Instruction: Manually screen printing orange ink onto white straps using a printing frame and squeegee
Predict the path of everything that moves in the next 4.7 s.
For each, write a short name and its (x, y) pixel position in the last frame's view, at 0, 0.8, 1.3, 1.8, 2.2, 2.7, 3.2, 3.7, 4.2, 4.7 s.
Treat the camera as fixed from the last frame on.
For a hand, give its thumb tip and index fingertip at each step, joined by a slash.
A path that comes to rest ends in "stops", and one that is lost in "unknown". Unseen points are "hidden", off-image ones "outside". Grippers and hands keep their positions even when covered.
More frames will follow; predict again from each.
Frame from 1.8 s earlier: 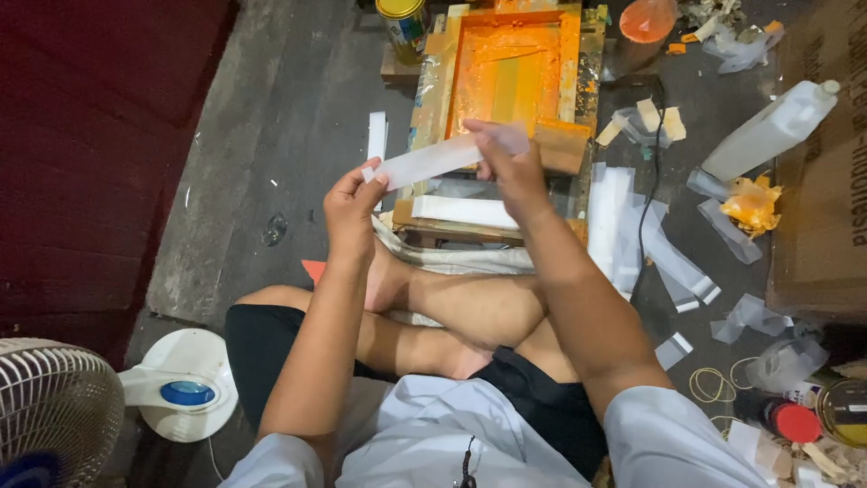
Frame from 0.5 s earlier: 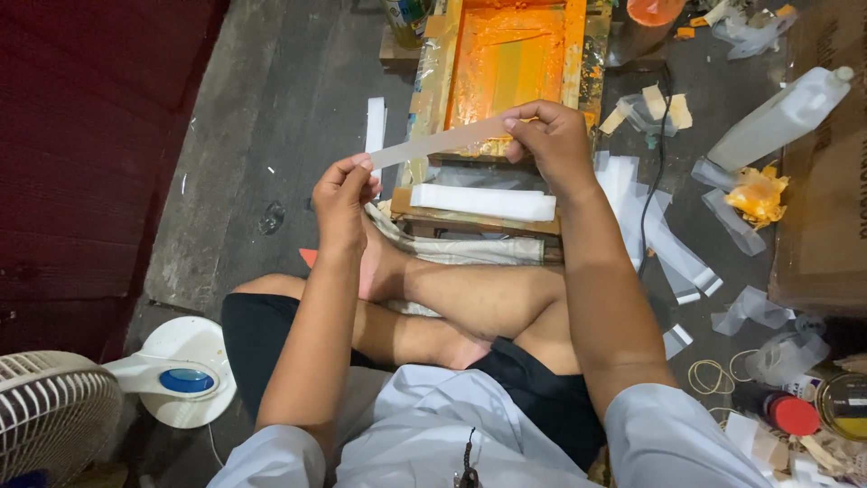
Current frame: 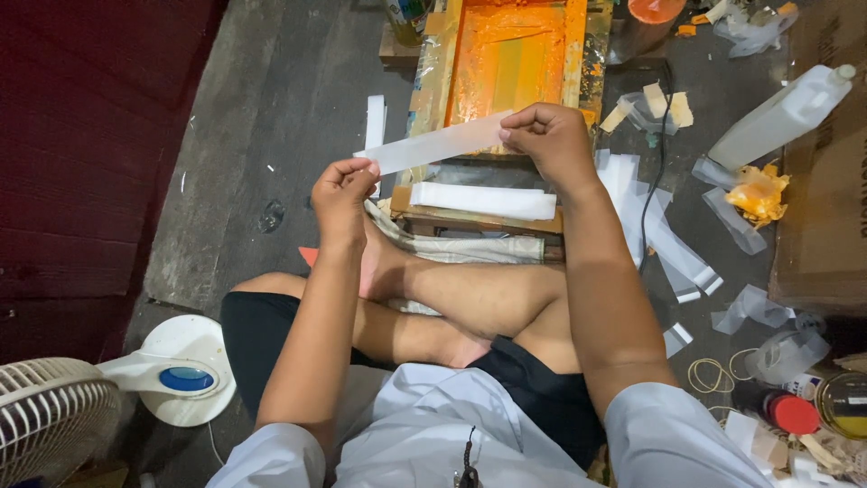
translucent white strap: (436, 145) (424, 155) (430, 151) (453, 158) (427, 175) (371, 141) (370, 120) (378, 129) (383, 129) (386, 134)
left hand: (376, 168)/(365, 163) (478, 141)/(465, 111) (443, 139)/(452, 118) (385, 163)/(392, 151) (371, 202)/(366, 201) (330, 181)/(329, 173) (358, 172)/(360, 163) (371, 172)/(375, 168) (380, 171)/(380, 162) (386, 168)/(389, 184)
right hand: (505, 134)/(504, 123) (488, 152)/(487, 137) (504, 151)/(503, 136) (519, 151)/(516, 132) (486, 152)/(490, 135) (423, 104)/(420, 88) (376, 73)/(370, 71) (389, 90)/(381, 89) (394, 102)/(384, 87) (391, 118)/(387, 92)

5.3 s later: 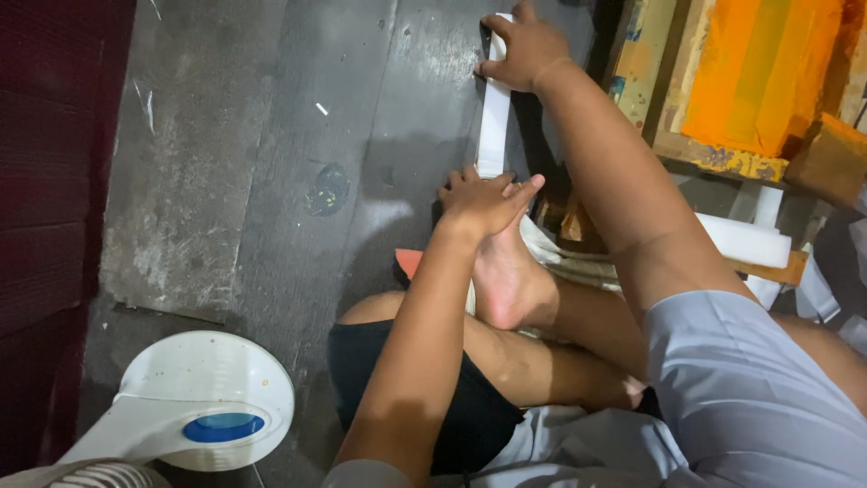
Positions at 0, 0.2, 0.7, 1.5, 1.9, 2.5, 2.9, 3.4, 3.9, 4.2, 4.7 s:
small stack of white straps: (494, 103) (495, 104) (491, 100) (483, 97) (482, 96) (489, 93) (498, 114) (512, 128) stops
left hand: (537, 182)/(511, 186) (533, 179)/(510, 176) (523, 168)/(494, 164) (521, 167)/(487, 158) (522, 170)/(481, 166) (517, 161)/(490, 166) (508, 166)/(489, 168) (514, 196)/(499, 192) (601, 269)/(610, 262) (648, 290)/(661, 255) (621, 280)/(632, 244)
right hand: (482, 67)/(486, 17) (483, 69)/(487, 19) (485, 61)/(495, 19) (482, 62)/(490, 23) (482, 66)/(489, 23) (487, 53)/outside (492, 103)/(486, 45) (654, 278)/(670, 226) (810, 287)/(821, 261) (717, 280)/(721, 248) (694, 272)/(696, 242)

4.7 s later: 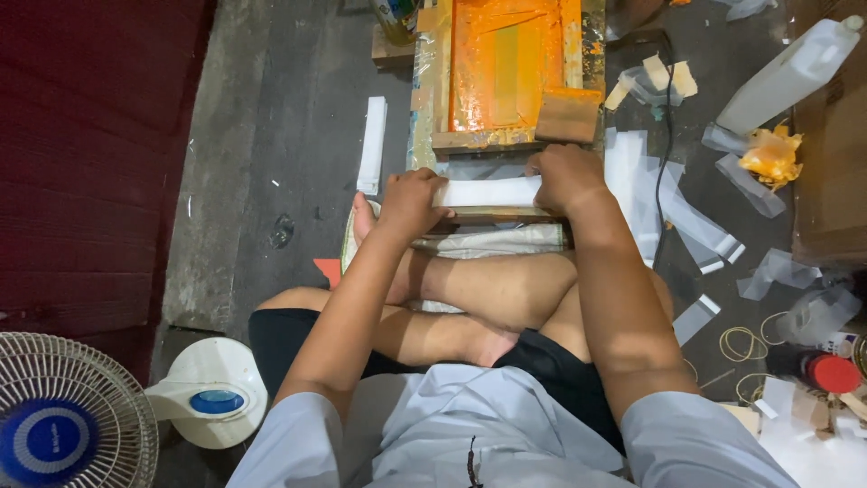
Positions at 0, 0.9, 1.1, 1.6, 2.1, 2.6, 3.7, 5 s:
translucent white strap: hidden hidden hidden (489, 194) (483, 161) (490, 125) (513, 125) (461, 138)
left hand: (446, 211)/(447, 184) (438, 213)/(442, 187) (438, 215)/(442, 189) (440, 215)/(440, 188) (440, 179)/(432, 175) (422, 148)/(423, 149) (445, 146)/(445, 148) (516, 115)/(489, 65)
right hand: (539, 201)/(534, 178) (540, 199)/(531, 184) (539, 197)/(531, 185) (536, 185)/(530, 183) (536, 147)/(533, 132) (574, 105)/(580, 80) (533, 100)/(508, 79) (538, 107)/(530, 90)

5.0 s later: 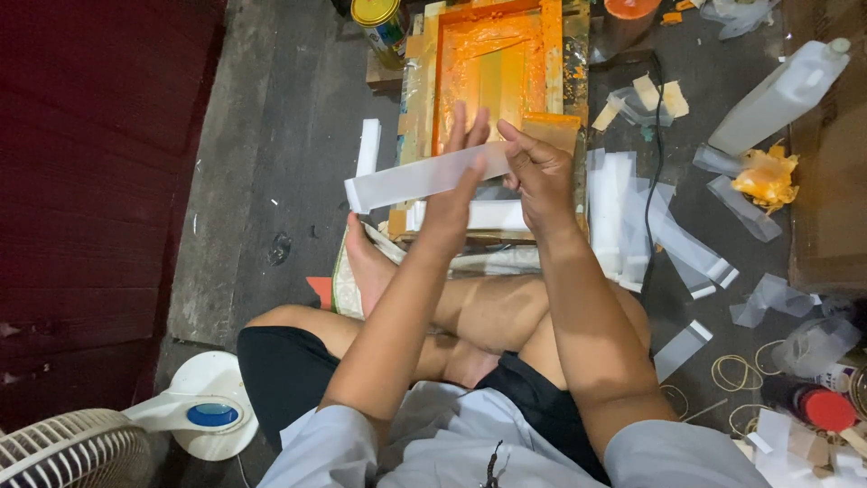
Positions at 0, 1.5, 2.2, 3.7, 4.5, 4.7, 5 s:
translucent white strap: (433, 175) (475, 153) (476, 157) (473, 153) (457, 159) (451, 165) (465, 167)
left hand: (481, 155)/(457, 104) (401, 157)/(405, 128) (406, 170)/(404, 167) (404, 174)/(399, 177) (408, 177)/(406, 131) (468, 174)/(434, 118) (518, 151)/(488, 100)
right hand: (511, 142)/(506, 123) (555, 127)/(554, 109) (543, 134)/(546, 130) (545, 143)/(549, 132) (535, 146)/(536, 140) (530, 152)/(531, 149) (527, 157)/(525, 151)

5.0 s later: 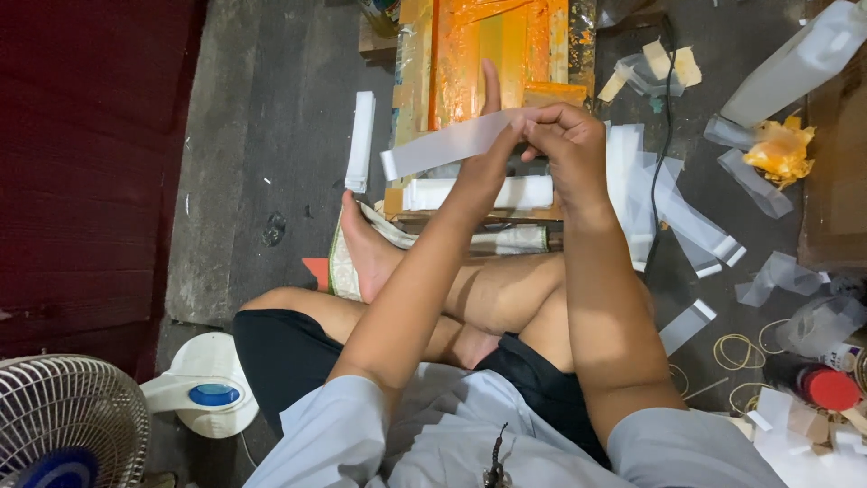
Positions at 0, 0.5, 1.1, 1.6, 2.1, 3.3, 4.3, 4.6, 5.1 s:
translucent white strap: (463, 140) (471, 129) (477, 119) (508, 128) (516, 147) (469, 133) (460, 144) (450, 149) (436, 161)
wooden squeegee: (555, 95) (555, 95) (555, 95) (555, 95) (555, 95) (555, 95) (555, 95) (534, 115) (529, 104)
left hand: (519, 121)/(487, 65) (488, 112)/(480, 65) (398, 110)/(395, 68) (422, 118)/(427, 73) (443, 135)/(440, 90) (391, 139)/(406, 106) (410, 194)/(416, 180) (402, 203)/(407, 186) (389, 207)/(387, 193)
right hand: (529, 127)/(527, 121) (539, 123)/(541, 118) (561, 114)/(560, 108) (511, 137)/(502, 74) (471, 138)/(465, 90) (549, 102)/(526, 69) (509, 149)/(532, 80) (517, 148)/(539, 88) (536, 126)/(540, 99)

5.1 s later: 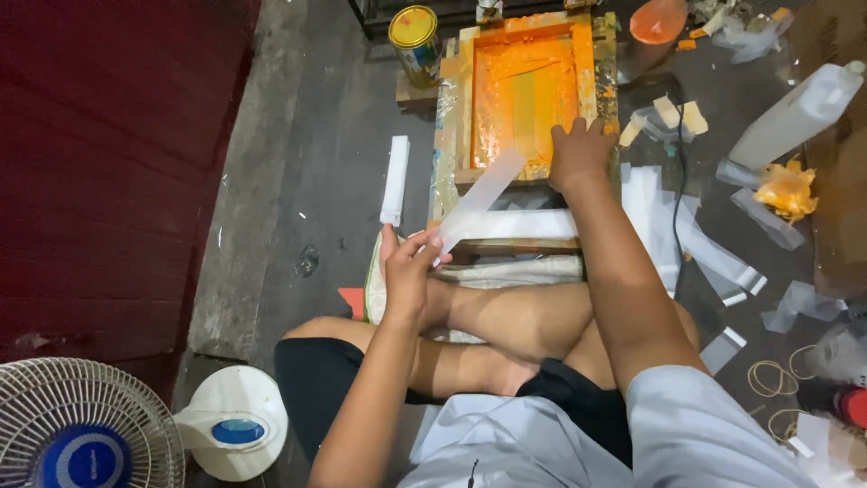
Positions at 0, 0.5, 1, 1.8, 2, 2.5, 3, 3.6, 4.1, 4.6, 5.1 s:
translucent white strap: (480, 198) (477, 211) (492, 186) (508, 138) (505, 132) (503, 137) (516, 142) (514, 142) (511, 132) stops
wooden printing frame with orange ink: (526, 103) (523, 73) (497, 48) (509, 29) (510, 27) (511, 27) (510, 29) (512, 29) (512, 23) (515, 13) (508, 13)
wooden squeegee: (580, 149) (588, 105) (550, 34) outside outside outside outside outside outside outside outside
left hand: (436, 239)/(431, 226) (439, 252)/(441, 242) (471, 237)/(466, 226) (517, 206)/(498, 182) (529, 215)/(504, 178) (526, 211)/(511, 193) (543, 221)/(522, 195) (543, 224)/(522, 194) (523, 213)/(511, 189) (443, 210)/(426, 180) (437, 203)/(410, 181)
right hand: (561, 169)/(563, 146) (570, 158)/(566, 99) (551, 115)/(561, 73) (553, 95)/(575, 44) (554, 94)/(577, 43) (553, 97)/(576, 46) (552, 99)/(572, 48) (556, 103)/(575, 51) (555, 102)/(574, 50) (549, 106)/(570, 51) (546, 109)/(568, 56)

